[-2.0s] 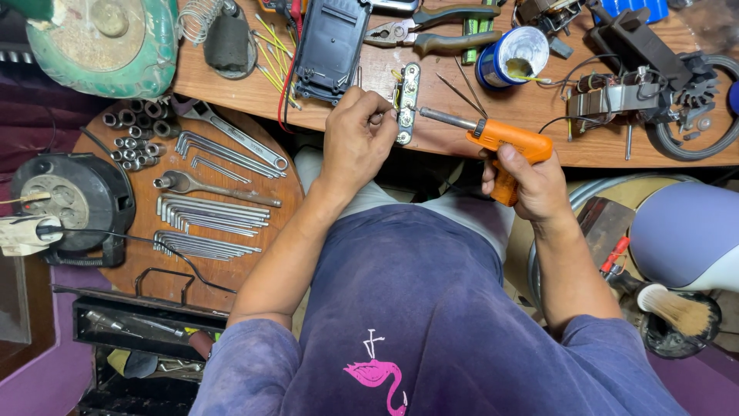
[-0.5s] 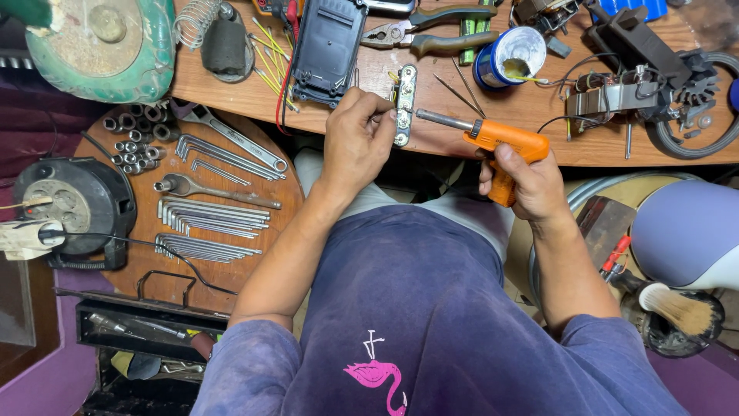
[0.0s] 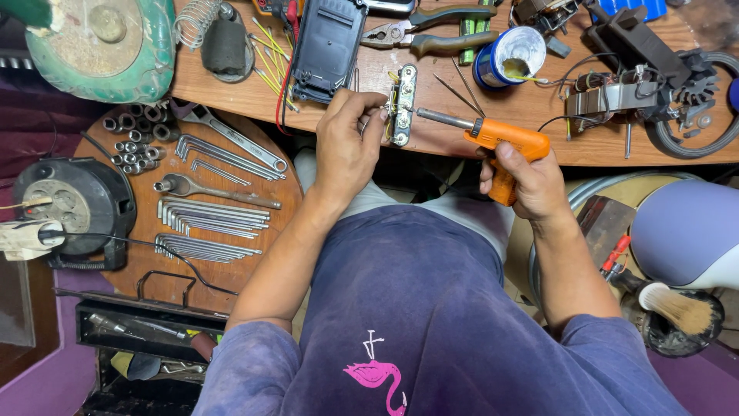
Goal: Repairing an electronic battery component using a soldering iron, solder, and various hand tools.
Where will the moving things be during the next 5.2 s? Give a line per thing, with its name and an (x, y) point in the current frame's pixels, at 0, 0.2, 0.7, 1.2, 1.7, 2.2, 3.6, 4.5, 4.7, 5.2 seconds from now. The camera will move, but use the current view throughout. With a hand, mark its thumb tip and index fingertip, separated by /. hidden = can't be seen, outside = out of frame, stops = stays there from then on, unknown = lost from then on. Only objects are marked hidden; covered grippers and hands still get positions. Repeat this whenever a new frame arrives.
orange soldering gun: (501, 136) (503, 137) (503, 136) (502, 135) (500, 136) (502, 136) (550, 111) (525, 107) (523, 107) (515, 106)
clear-handled tester screwdriver: (357, 81) (357, 81) (357, 81) (357, 81) (357, 81) (357, 81) (357, 81) (365, 115) (368, 112) (361, 140)
left hand: (380, 113)/(386, 99) (381, 112)/(384, 105) (386, 110)/(385, 107) (388, 110)/(387, 106) (387, 111)/(386, 107) (389, 112)/(388, 108) (424, 35)/(432, 17) (379, 142)/(356, 134) (369, 142)/(357, 133) (406, 148)/(366, 139)
right hand: (499, 146)/(491, 143) (500, 148)/(493, 145) (502, 145)/(492, 143) (502, 146)/(492, 142) (500, 147)/(491, 142) (500, 146)/(493, 146) (557, 121)/(521, 125) (530, 117)/(502, 119) (529, 115)/(503, 117) (519, 115)/(491, 115)

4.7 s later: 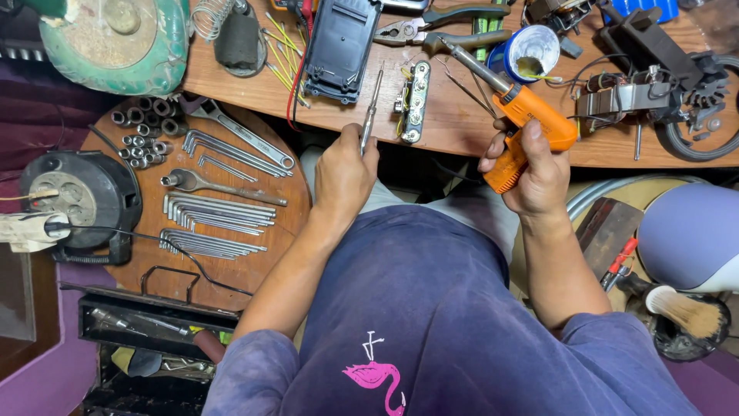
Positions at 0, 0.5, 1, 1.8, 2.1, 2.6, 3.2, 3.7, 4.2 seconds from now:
orange soldering gun: (528, 111) (520, 109) (521, 115) (515, 120) (520, 119) (518, 116) (523, 117) (518, 117) (515, 118)
battery pack with yellow wires: (415, 102) (415, 102) (410, 101) (410, 99) (410, 99) (416, 100) (421, 96) (393, 104) (403, 98)
clear-handled tester screwdriver: (371, 112) (364, 140) (384, 150) (374, 148) (359, 107) (388, 141) (401, 144) (383, 160) (393, 151)
left hand: (371, 143)/(360, 133) (409, 149)/(368, 140) (413, 138)/(381, 141) (411, 147)/(374, 142) (354, 129)/(355, 117) (411, 140)/(383, 138) (419, 136)/(395, 137) (393, 140)/(377, 151) (404, 134)/(384, 146)
right hand: (534, 119)/(507, 120) (524, 119)/(495, 118) (523, 126)/(498, 125) (517, 130)/(491, 130) (523, 128)/(496, 129) (519, 126)/(492, 125) (525, 126)/(497, 125) (520, 128)/(492, 126) (516, 129)/(490, 128)

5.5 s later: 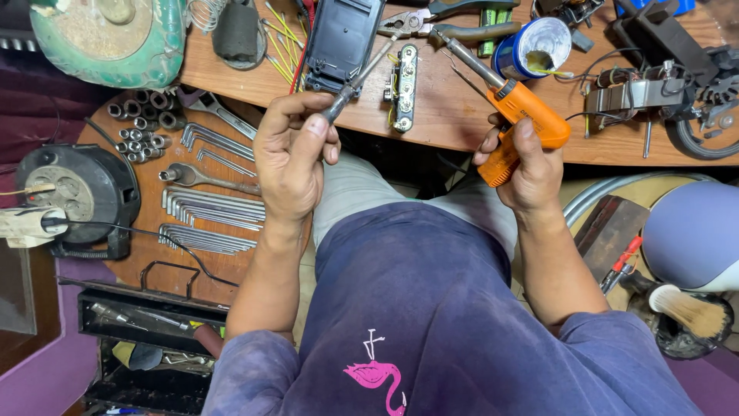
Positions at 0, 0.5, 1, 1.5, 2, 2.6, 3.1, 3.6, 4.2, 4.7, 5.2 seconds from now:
orange soldering gun: (522, 107) (519, 108) (511, 110) (509, 114) (504, 116) stops
clear-handled tester screwdriver: (348, 92) (318, 92) (338, 91) (343, 95) (344, 95) (347, 92) (345, 92) (328, 119) (371, 137) (356, 132) (350, 127)
left hand: (320, 118)/(323, 94) (288, 85)/(306, 80) (358, 93)/(340, 81) (368, 92)/(341, 88) (369, 91)/(343, 87) (373, 88)/(350, 88) (371, 87)/(361, 88) (358, 121)/(339, 117) (386, 125)/(373, 135) (377, 120)/(371, 132) (373, 121)/(364, 127)
right hand: (525, 120)/(498, 117) (522, 125)/(498, 116) (514, 126)/(491, 117) (512, 129)/(492, 118) (507, 131)/(489, 120) (506, 132)/(487, 120) (503, 134)/(483, 124) (502, 128)/(481, 125) stops

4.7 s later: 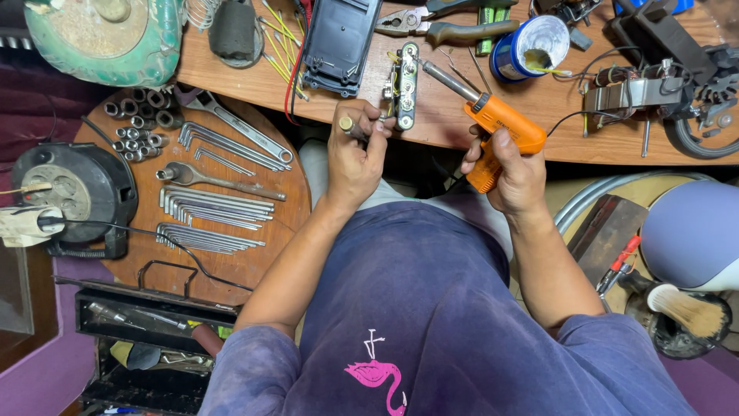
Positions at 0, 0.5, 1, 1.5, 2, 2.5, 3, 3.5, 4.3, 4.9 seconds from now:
clear-handled tester screwdriver: (356, 132) (349, 127) (357, 134) (368, 139) (365, 133) (368, 130) (365, 130) (365, 130) (335, 119) (336, 97)
left hand: (377, 120)/(370, 132) (372, 121)/(364, 127) (386, 134)/(371, 124) (400, 137)/(378, 144) (391, 133)/(383, 126) (393, 131)/(384, 124) (392, 130)/(384, 121) (393, 133)/(385, 126) (343, 119)/(363, 112) (357, 103)/(336, 86)

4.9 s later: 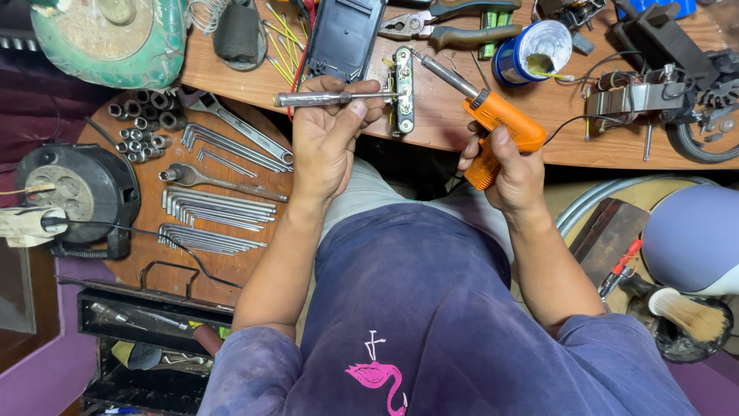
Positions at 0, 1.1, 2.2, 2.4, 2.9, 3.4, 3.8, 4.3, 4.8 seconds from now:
orange soldering gun: (498, 114) (505, 123) (507, 128) (509, 126) stops
left hand: (360, 104)/(339, 87) (378, 101)/(358, 96) stops
right hand: (500, 131)/(480, 120) (501, 138)/(488, 133) (505, 140)/(492, 133) (506, 139)/(492, 132) (506, 136)/(493, 135) (502, 136)/(492, 142) (503, 133)/(496, 136) stops

